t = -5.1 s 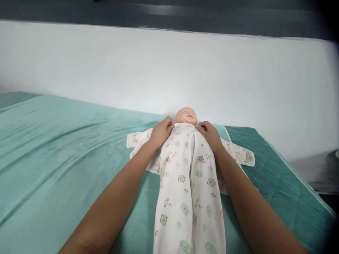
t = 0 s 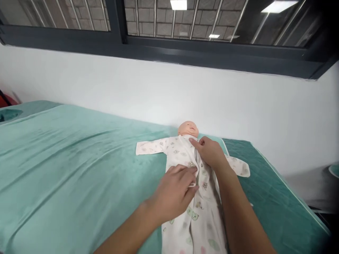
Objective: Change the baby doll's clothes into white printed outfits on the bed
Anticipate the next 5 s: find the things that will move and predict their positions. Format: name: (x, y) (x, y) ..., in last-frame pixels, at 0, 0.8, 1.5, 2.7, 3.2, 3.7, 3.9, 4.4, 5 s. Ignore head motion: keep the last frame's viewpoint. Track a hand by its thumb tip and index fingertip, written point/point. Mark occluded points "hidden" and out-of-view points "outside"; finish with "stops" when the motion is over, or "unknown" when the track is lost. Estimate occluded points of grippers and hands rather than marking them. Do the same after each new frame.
left hand: (197, 186)/(197, 187) (189, 133)/(191, 134) (188, 134)/(190, 135) (189, 138)/(191, 136) (187, 137)/(194, 137) (187, 137)/(194, 138) (184, 139)/(192, 140) (185, 145)/(189, 139) (185, 144)/(191, 137)
right hand: (193, 139)/(200, 147) (198, 138)/(196, 141) (198, 137)/(194, 135) (193, 140)/(192, 140) (197, 137)/(195, 141) (196, 138)/(192, 141) (196, 142)/(192, 140) (197, 152)/(197, 148) (195, 150)/(195, 146)

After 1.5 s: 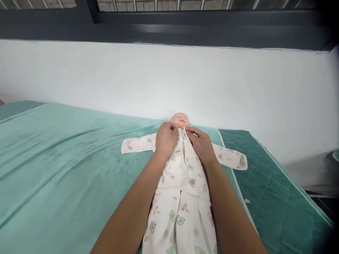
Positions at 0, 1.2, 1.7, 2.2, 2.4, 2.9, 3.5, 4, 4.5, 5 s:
left hand: (177, 128)/(179, 129) (178, 133)/(180, 131) (176, 132)/(184, 131) (175, 132)/(183, 132) (172, 134)/(181, 135) (172, 141)/(178, 134) (173, 140)/(180, 132) stops
right hand: (187, 131)/(183, 129) (182, 135)/(182, 134) (186, 131)/(184, 136) (185, 133)/(181, 136) (185, 137)/(181, 134) (185, 149)/(185, 144) (183, 147)/(183, 141) (181, 144)/(180, 136) (186, 138)/(181, 134) (186, 138)/(182, 134)

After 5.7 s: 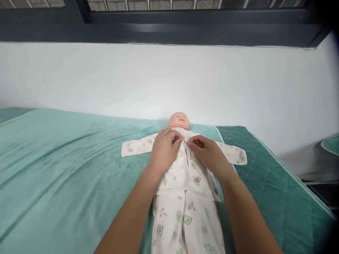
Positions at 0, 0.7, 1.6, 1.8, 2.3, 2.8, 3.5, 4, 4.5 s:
left hand: (182, 139)/(184, 141) (183, 138)/(185, 141) (186, 141)/(184, 138) (183, 141)/(181, 137) (185, 160)/(182, 163) (189, 159)/(186, 161) (190, 160)/(185, 158) (186, 160)/(185, 158) (158, 143)/(161, 139)
right hand: (189, 142)/(189, 146) (188, 139)/(186, 139) (182, 147)/(185, 139) (183, 148)/(185, 139) (190, 161)/(198, 168) (194, 158)/(193, 161) (192, 163)/(188, 159) (190, 163)/(189, 161) (210, 149)/(207, 143)

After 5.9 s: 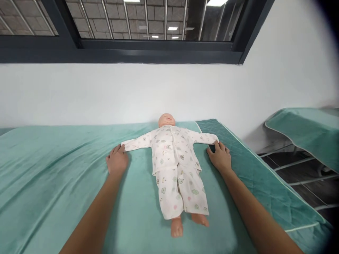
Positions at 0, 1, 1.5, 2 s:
white printed baby pants: (181, 188) (181, 188) (180, 193) (182, 198)
left hand: (123, 152)/(124, 145) (165, 230)/(164, 221) (167, 225)/(168, 226) (156, 244)/(160, 243)
right hand: (209, 148)/(215, 141) (212, 219)/(210, 202) (186, 217)/(183, 217) (216, 227)/(209, 210)

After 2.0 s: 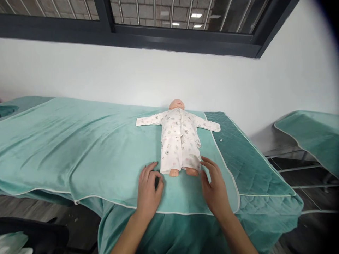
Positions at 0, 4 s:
left hand: (159, 179)/(161, 179) (165, 191)/(167, 181)

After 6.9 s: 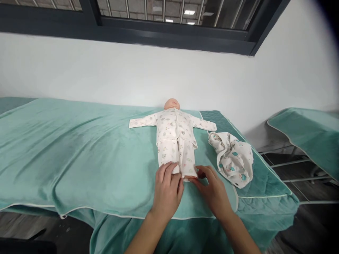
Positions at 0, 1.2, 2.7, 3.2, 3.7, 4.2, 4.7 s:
white printed baby pants: (176, 156) (175, 173) stops
left hand: (179, 179)/(183, 177) (172, 109)/(174, 107) (172, 110)/(176, 109) (173, 113)/(176, 112) (175, 114)/(175, 115) stops
right hand: (192, 178)/(194, 170) (177, 110)/(176, 109) (178, 109)/(177, 110) (180, 114)/(178, 114) stops

